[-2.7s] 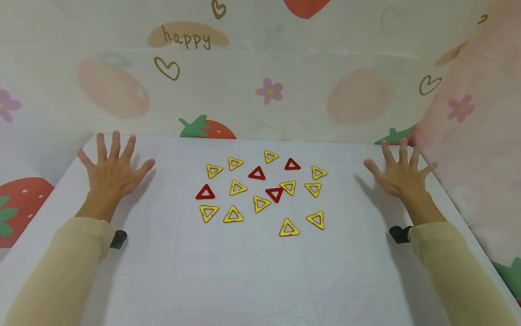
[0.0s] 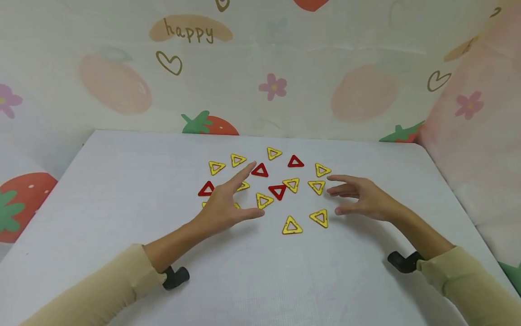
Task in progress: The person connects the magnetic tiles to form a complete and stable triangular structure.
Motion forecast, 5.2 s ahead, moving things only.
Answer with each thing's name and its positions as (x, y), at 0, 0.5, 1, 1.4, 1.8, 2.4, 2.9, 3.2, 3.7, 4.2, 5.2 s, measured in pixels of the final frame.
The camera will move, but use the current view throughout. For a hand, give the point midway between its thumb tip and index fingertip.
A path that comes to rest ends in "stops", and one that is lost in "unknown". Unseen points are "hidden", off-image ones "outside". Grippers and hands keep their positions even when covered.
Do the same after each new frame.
yellow triangular magnetic tile: (321, 217) (321, 217) (321, 217) (319, 219) (315, 219) (308, 218) (302, 220) (300, 220) (298, 220) (297, 221) (293, 220)
left hand: (259, 185) (268, 202) (276, 212) (280, 215) (282, 215) (285, 215) (284, 213) (283, 212) (281, 211) (280, 208) (285, 203)
right hand: (323, 193) (317, 203) (314, 206) (311, 207) (308, 209) (301, 211) (296, 216) (295, 217) (293, 217) (291, 218) (286, 217)

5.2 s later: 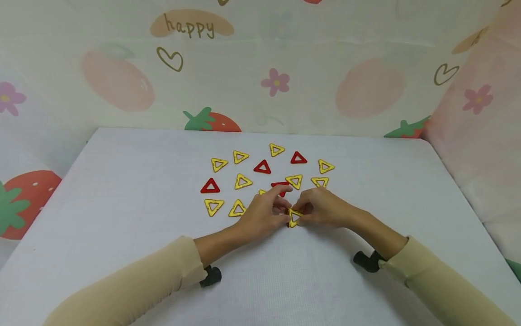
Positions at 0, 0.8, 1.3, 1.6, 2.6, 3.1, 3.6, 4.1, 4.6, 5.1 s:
yellow triangular magnetic tile: (320, 183) (320, 183) (320, 183) (320, 183) (319, 185) (317, 191) (312, 195) (307, 200) (304, 203) (302, 205)
right hand: (289, 214) (288, 213) (289, 213) (297, 200) (312, 182) (309, 187) (306, 192) (301, 196) (298, 198) (296, 199)

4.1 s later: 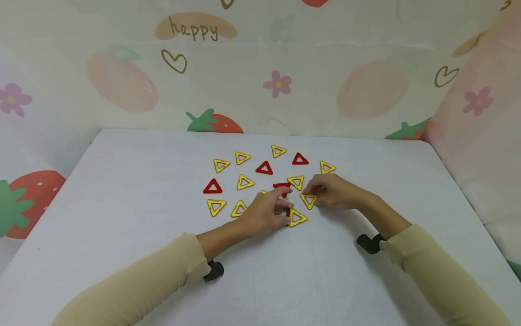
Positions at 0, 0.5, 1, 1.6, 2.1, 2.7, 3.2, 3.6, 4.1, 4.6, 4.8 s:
yellow triangular magnetic tile: (309, 200) (306, 203) (304, 206) (302, 207) (302, 207) (302, 207) (302, 207) (303, 206) (301, 208) stops
right hand: (303, 197) (300, 199) (298, 200) (296, 201) (300, 201) (301, 201) (301, 200) (300, 200) (298, 203) stops

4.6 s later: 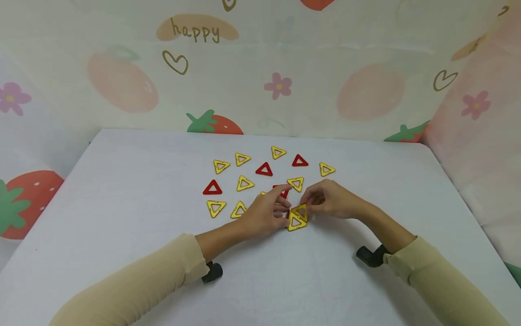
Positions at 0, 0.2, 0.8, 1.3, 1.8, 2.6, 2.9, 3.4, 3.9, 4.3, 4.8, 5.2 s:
yellow triangular magnetic tile: (296, 223) (296, 223) (296, 223) (296, 223) (295, 223) (293, 222) (292, 222) (288, 220) (286, 217) stops
yellow triangular magnetic tile: (301, 212) (301, 214) (300, 216) (300, 218) (299, 218) (299, 219) (298, 219) (295, 218) (292, 217) stops
left hand: (287, 201) (287, 200) (287, 200) (288, 201) (288, 202) (287, 200) (286, 199) (282, 197) (282, 197) (279, 198) (270, 189) (264, 188)
right hand: (298, 206) (297, 208) (295, 212) (293, 215) (293, 215) (290, 208) (289, 209) stops

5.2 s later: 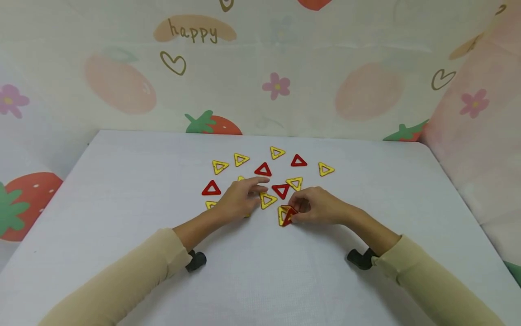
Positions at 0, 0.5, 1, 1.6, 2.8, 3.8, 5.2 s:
yellow triangular magnetic tile: (267, 201) (267, 202) (268, 206) (269, 209) (271, 211) (275, 211) (278, 212)
left hand: (263, 188) (263, 190) (264, 193) (266, 197) (267, 199) (272, 198) (276, 197)

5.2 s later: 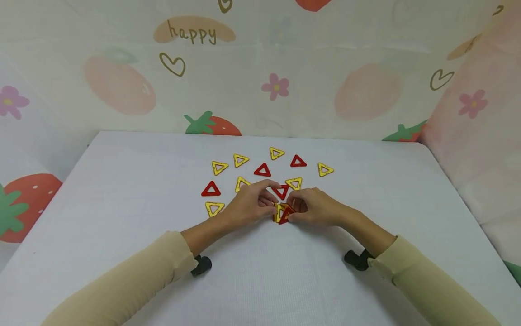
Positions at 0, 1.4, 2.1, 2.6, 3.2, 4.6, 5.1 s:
yellow triangular magnetic tile: (285, 209) (284, 209) (284, 210) (284, 211) (283, 214) (279, 231) (280, 237)
yellow triangular magnetic tile: (282, 214) (282, 214) (282, 215) (282, 216) (281, 218) (278, 235) (278, 242)
yellow triangular magnetic tile: (287, 216) (286, 216) (285, 216) (285, 218) (285, 220) (281, 237) (281, 245)
yellow triangular magnetic tile: (277, 212) (279, 211) (279, 211) (279, 213) (278, 216) (274, 233) (273, 240)
left hand: (275, 198) (279, 203) (278, 206) (277, 208) (277, 212) (273, 226) (273, 233)
right hand: (283, 211) (283, 211) (282, 211) (282, 210) (281, 213) (279, 228) (279, 235)

